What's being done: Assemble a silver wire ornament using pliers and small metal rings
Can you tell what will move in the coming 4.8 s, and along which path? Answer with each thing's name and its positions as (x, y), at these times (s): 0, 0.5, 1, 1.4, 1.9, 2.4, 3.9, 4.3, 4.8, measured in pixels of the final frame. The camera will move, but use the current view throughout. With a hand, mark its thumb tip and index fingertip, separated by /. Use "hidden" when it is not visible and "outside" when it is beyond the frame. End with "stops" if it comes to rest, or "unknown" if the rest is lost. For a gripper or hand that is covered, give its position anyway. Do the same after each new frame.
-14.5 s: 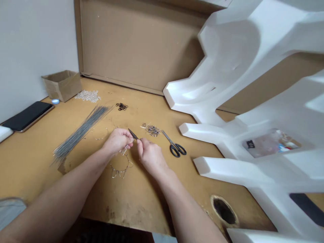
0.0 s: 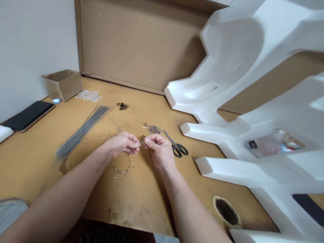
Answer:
thin silver wire piece: (141, 143) (139, 142) (139, 142) (140, 143) (139, 143) (141, 141) (135, 134) (129, 132) (129, 133)
small bunch of short cut wires: (136, 146) (131, 148) (130, 150) (130, 150) (129, 150) (130, 147) (124, 134) stops
left hand: (140, 146)/(138, 145) (139, 144)/(137, 144) (140, 145)/(137, 145) (139, 145)/(137, 145) (141, 145)/(137, 145) (141, 144)/(136, 145) (126, 128)/(125, 129) (125, 128)/(124, 129) (124, 128)/(123, 127)
right hand: (143, 138)/(146, 140) (139, 140)/(141, 141) (139, 140)/(142, 140) (139, 141)/(142, 142) (138, 141)/(141, 143) (145, 136)/(141, 138) (133, 138)/(135, 142) (130, 136)/(129, 138) (130, 136)/(129, 136)

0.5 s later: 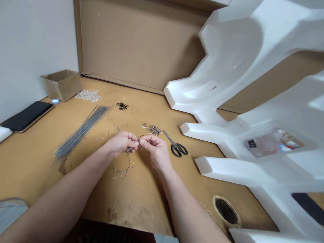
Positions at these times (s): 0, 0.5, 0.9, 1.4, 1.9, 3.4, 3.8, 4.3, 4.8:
thin silver wire piece: (139, 142) (139, 142) (139, 143) (139, 143) (140, 141) (135, 134) (129, 132) stops
small bunch of short cut wires: (131, 148) (130, 150) (129, 150) (129, 150) (129, 147) (124, 134) stops
left hand: (139, 144)/(137, 144) (139, 145)/(136, 145) (139, 145)/(137, 145) (140, 145)/(137, 145) (140, 144)/(136, 145) (126, 128)/(124, 129) (125, 128)/(124, 129) (124, 128)/(122, 127) (128, 130)/(126, 129)
right hand: (138, 140)/(141, 141) (139, 140)/(141, 140) (138, 141)/(142, 142) (137, 141)/(141, 143) (145, 136)/(141, 138) (132, 138)/(135, 142) (130, 136)/(129, 138) stops

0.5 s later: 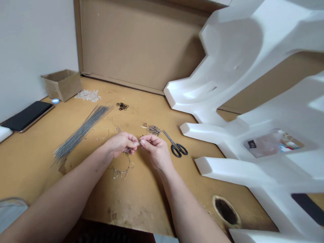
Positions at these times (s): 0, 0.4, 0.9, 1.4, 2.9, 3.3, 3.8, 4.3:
thin silver wire piece: (139, 142) (139, 143) (139, 143) (140, 141) (135, 135) (129, 132) stops
small bunch of short cut wires: (130, 150) (129, 151) (129, 150) (129, 148) (124, 135) stops
left hand: (139, 145)/(136, 145) (139, 146)/(137, 145) (140, 145)/(137, 146) (140, 144)/(136, 145) (126, 128)/(124, 129) (125, 128)/(124, 129) (124, 128)/(122, 128) (128, 130)/(126, 129)
right hand: (139, 140)/(141, 140) (138, 141)/(142, 142) (138, 141)/(141, 143) (145, 136)/(141, 138) (132, 138)/(135, 142) (130, 136)/(129, 138) stops

